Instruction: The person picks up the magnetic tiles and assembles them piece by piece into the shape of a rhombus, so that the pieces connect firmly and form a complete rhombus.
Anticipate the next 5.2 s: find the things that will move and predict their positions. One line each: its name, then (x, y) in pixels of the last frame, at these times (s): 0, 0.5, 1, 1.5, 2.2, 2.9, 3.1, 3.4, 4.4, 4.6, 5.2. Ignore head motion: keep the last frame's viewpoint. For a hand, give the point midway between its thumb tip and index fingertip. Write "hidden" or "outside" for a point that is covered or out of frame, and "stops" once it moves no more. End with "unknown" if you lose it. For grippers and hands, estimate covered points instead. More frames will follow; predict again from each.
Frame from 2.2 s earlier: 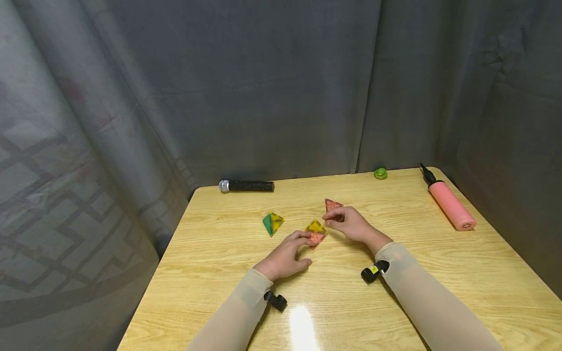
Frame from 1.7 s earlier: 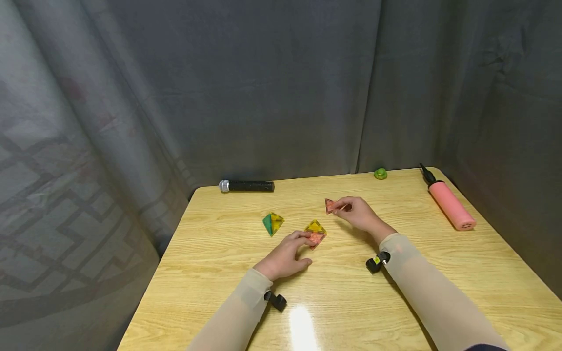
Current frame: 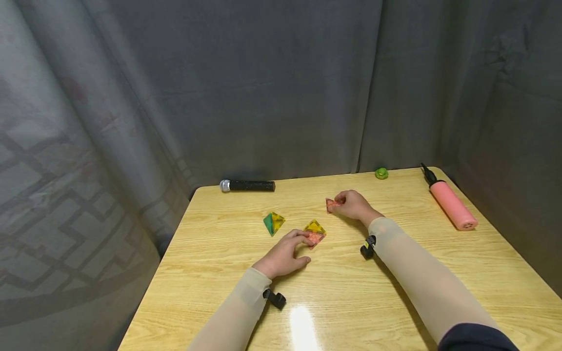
right hand: (337, 206) (335, 208) (335, 208) (337, 207) (343, 204) (349, 200) (350, 201) (351, 205) (344, 204) (344, 206) (342, 209)

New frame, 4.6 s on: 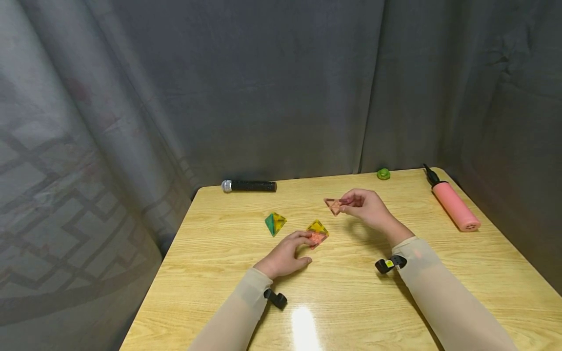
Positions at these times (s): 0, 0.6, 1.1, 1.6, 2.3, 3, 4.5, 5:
pink triangular magnetic tile: (335, 205) (333, 212) (331, 218) (330, 221) (327, 229) (322, 237) stops
right hand: (345, 206) (343, 210) (341, 213) (338, 217) (333, 225) (328, 233) stops

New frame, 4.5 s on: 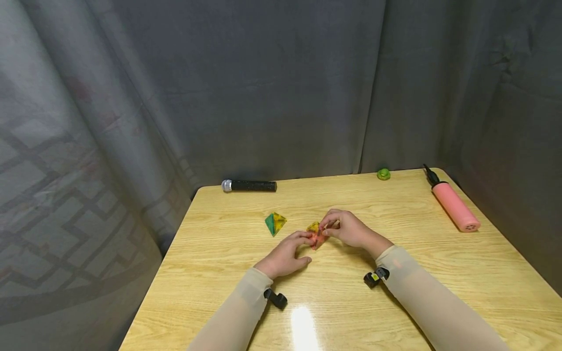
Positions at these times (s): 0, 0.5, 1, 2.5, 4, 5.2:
pink triangular magnetic tile: (321, 238) (320, 238) (320, 240) (321, 238) (341, 224) (340, 224)
joined yellow and pink magnetic tiles: (314, 232) (314, 232) (315, 232) (315, 233) (337, 219) (337, 219)
left hand: (317, 252) (317, 253) (318, 253) (308, 232) (275, 217) (280, 226)
right hand: (325, 232) (326, 232) (326, 232) (326, 234) (349, 219) (348, 222)

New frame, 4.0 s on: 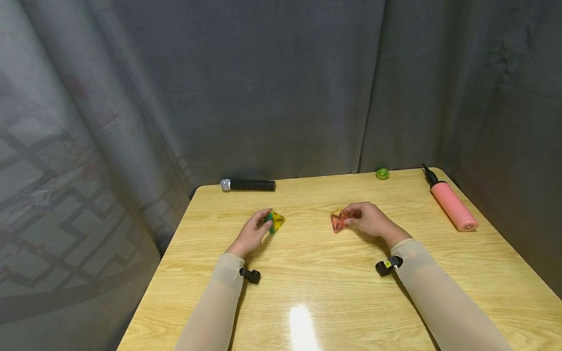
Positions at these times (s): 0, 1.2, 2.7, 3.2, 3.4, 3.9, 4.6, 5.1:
pink triangular magnetic tile: (340, 223) (339, 224) (330, 234) (326, 237) (325, 237) (324, 239) stops
joined yellow and pink magnetic tiles: (335, 218) (335, 219) (325, 228) (322, 231) (321, 231) (318, 233) stops
green and yellow magnetic tile pyramid: (276, 221) (277, 227) (293, 237) (297, 239) (298, 239) (302, 240) stops
left hand: (274, 217) (279, 225) (294, 235) (298, 238) (299, 238) (302, 240) stops
right hand: (348, 219) (347, 222) (336, 231) (333, 233) (332, 234) (330, 236) stops

